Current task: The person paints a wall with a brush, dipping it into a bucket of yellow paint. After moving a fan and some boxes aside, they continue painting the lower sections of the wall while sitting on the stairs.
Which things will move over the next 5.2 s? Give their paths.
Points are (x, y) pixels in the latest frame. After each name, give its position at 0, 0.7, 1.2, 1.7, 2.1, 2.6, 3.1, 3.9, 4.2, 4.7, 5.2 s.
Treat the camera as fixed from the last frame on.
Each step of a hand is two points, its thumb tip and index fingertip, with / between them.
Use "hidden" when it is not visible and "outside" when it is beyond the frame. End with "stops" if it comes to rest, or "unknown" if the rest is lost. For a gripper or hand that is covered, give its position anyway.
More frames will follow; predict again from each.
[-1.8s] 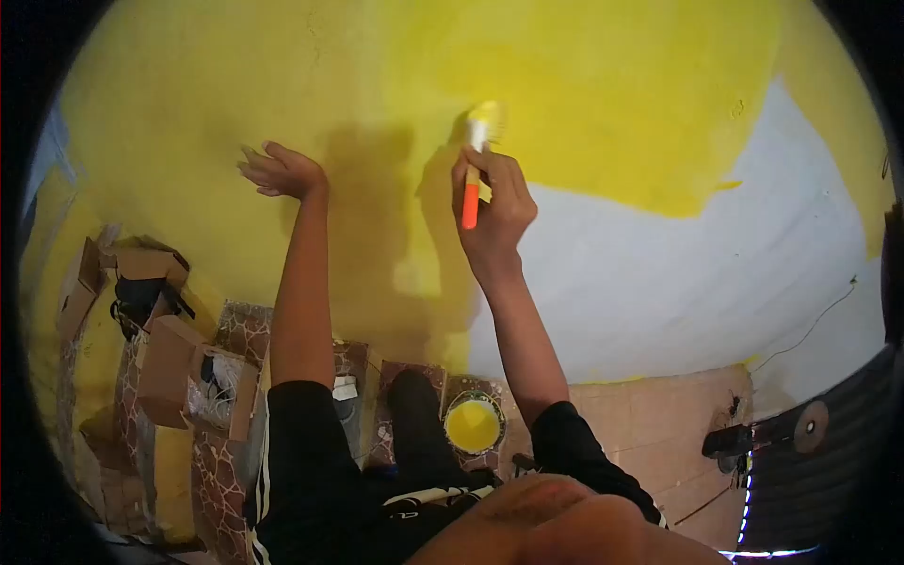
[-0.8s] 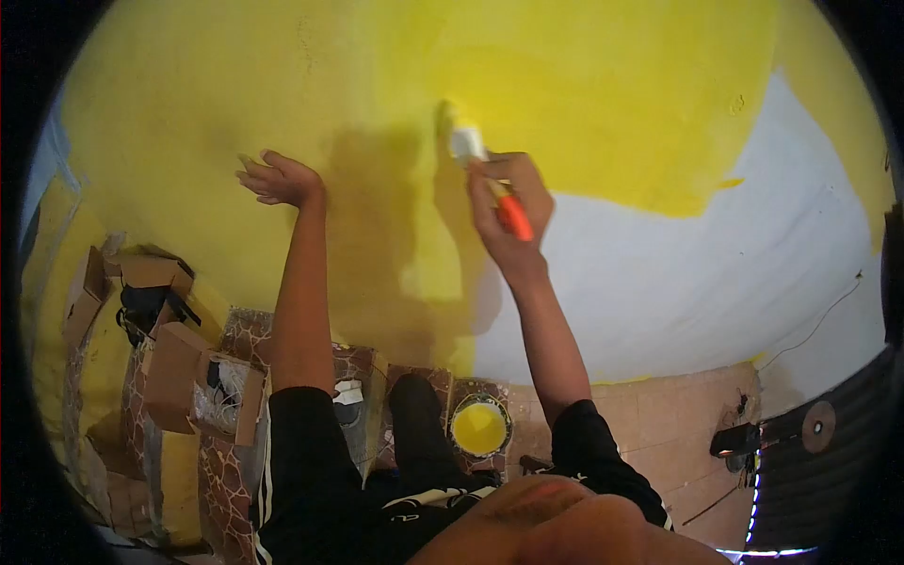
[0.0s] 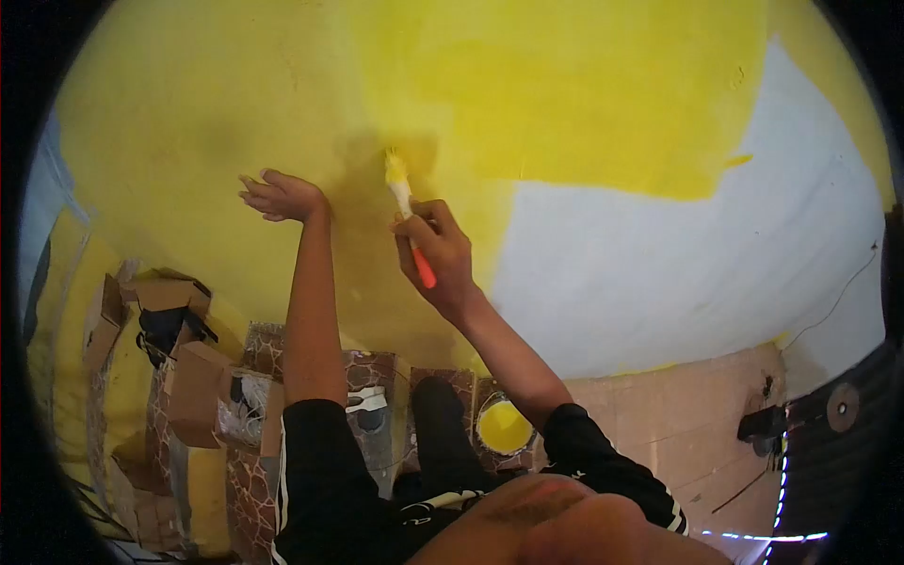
paintbrush with orange-tipped handle: (405, 209) (470, 222) (682, 266) (588, 437) (627, 448) (614, 465) (588, 453) (582, 448) (554, 446) (518, 435) (504, 423)
right hand: (413, 229)/(410, 227) (463, 239)/(464, 238) (674, 269)/(678, 268) (598, 445)/(595, 441) (630, 462)/(625, 455) (622, 474)/(617, 471) (600, 458)/(594, 458) (592, 451)/(587, 453) (564, 441)/(560, 444) (520, 435)/(521, 435) (505, 426)/(508, 423)

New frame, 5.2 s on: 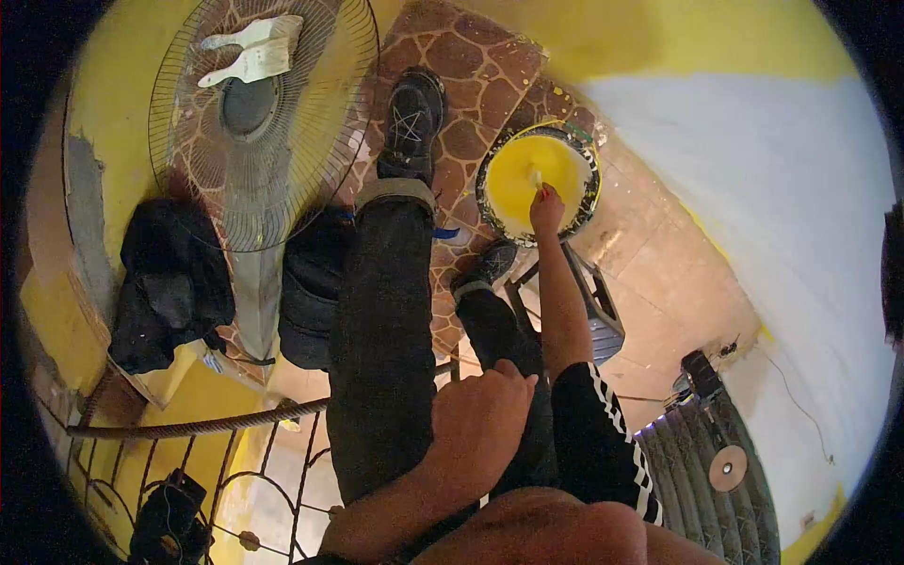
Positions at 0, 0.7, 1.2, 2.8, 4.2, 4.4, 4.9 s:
paintbrush with orange-tipped handle: (538, 181) (547, 194) (575, 218) (823, 445) hidden hidden hidden
left hand: (533, 380)/(500, 390) (504, 384)/(465, 396) (495, 358)/(478, 354) unknown
right hand: (537, 189)/(543, 183) (556, 204)/(555, 200) (609, 259)/(592, 240) (798, 477)/(805, 450) unknown

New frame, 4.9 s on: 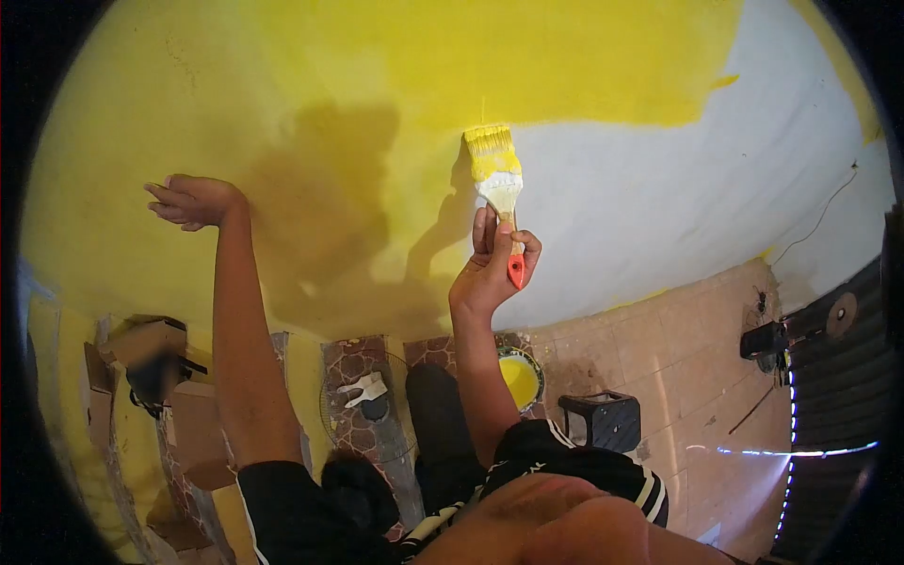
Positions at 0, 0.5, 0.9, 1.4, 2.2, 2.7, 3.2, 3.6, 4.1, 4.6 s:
paintbrush with orange-tipped handle: (501, 198) (501, 197) (500, 196) (498, 201) (492, 213) (488, 224) (488, 234) (485, 244) (486, 258) (489, 261)
left hand: (166, 179)/(148, 188) (167, 178)/(148, 189) (168, 172)/(150, 182) (178, 159)/(157, 169) (189, 143)/(170, 156) (196, 139)/(175, 151) (199, 140)/(180, 150) stops
right hand: (508, 226)/(516, 234) (505, 224)/(515, 230) (507, 223)/(513, 231) (503, 225)/(508, 232) (496, 233)/(500, 239) (494, 242)/(498, 246) (492, 249)/(496, 253) (489, 258)/(492, 262) (489, 269)/(492, 272) (496, 274)/(496, 269)

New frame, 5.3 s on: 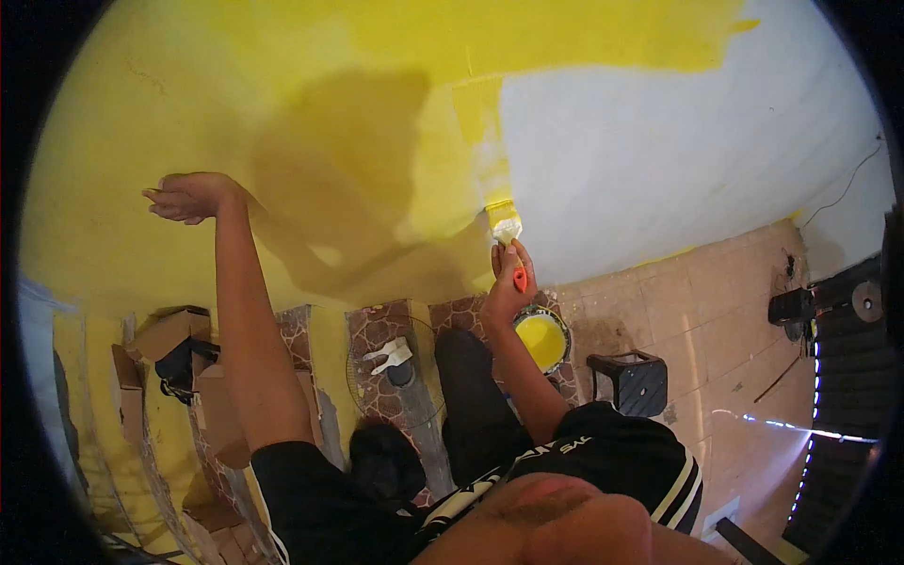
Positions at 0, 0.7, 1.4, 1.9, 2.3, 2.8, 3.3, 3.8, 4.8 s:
paintbrush with orange-tipped handle: (508, 234) (506, 218) (509, 189) (509, 181) (507, 179) (517, 178) (478, 193) (480, 233) (452, 174)
left hand: (161, 182)/(146, 194) (152, 198)/(140, 208) (153, 196)/(134, 214) (150, 203)/(130, 224) (141, 224)/(128, 239) (148, 212)/(133, 228) (145, 211)/(132, 221) (150, 200)/(132, 218) (143, 212)/(132, 226)
right hand: (514, 250)/(513, 241) (514, 231)/(514, 221) (523, 213)/(522, 205) (532, 207)/(527, 202) (535, 209)/(529, 202) (540, 224)/(537, 222) (488, 229)/(483, 227) (489, 257)/(481, 256) (481, 203)/(471, 195)

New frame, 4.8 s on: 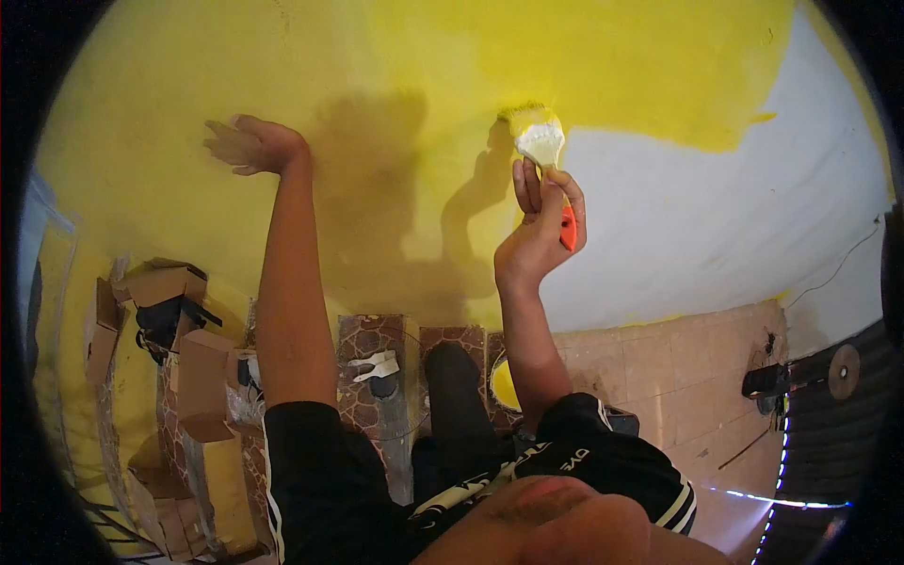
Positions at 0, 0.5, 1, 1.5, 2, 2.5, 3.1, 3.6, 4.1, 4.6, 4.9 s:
paintbrush with orange-tipped handle: (542, 155) (531, 178) (511, 243) (515, 267) (511, 255) (518, 220) (534, 218) (507, 252) (506, 277) (506, 262) (501, 249)
right hand: (558, 178)/(550, 173) (535, 205)/(528, 201) (510, 265)/(504, 263) (514, 287)/(511, 280) (513, 270)/(511, 261) (523, 237)/(517, 229) (538, 244)/(532, 237) (504, 275)/(500, 267) (502, 295)/(499, 288) (505, 275)/(503, 265) (496, 257)/(495, 250)

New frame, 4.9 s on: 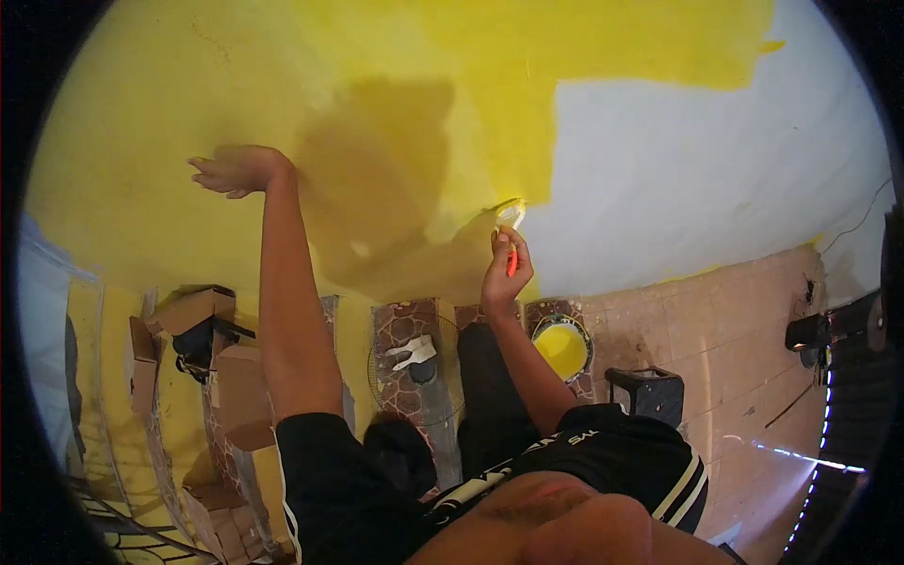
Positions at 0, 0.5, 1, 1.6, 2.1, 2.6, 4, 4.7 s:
paintbrush with orange-tipped handle: (510, 226) (504, 216) (517, 234) (527, 252) (521, 220) (523, 179) (505, 148) (485, 164)
right hand: (505, 235)/(504, 228) (505, 236)/(500, 227) (520, 253)/(517, 241) (531, 269)/(528, 259) (526, 232)/(521, 223) (531, 214)/(523, 205) (536, 188)/(523, 188) (498, 217)/(496, 222)

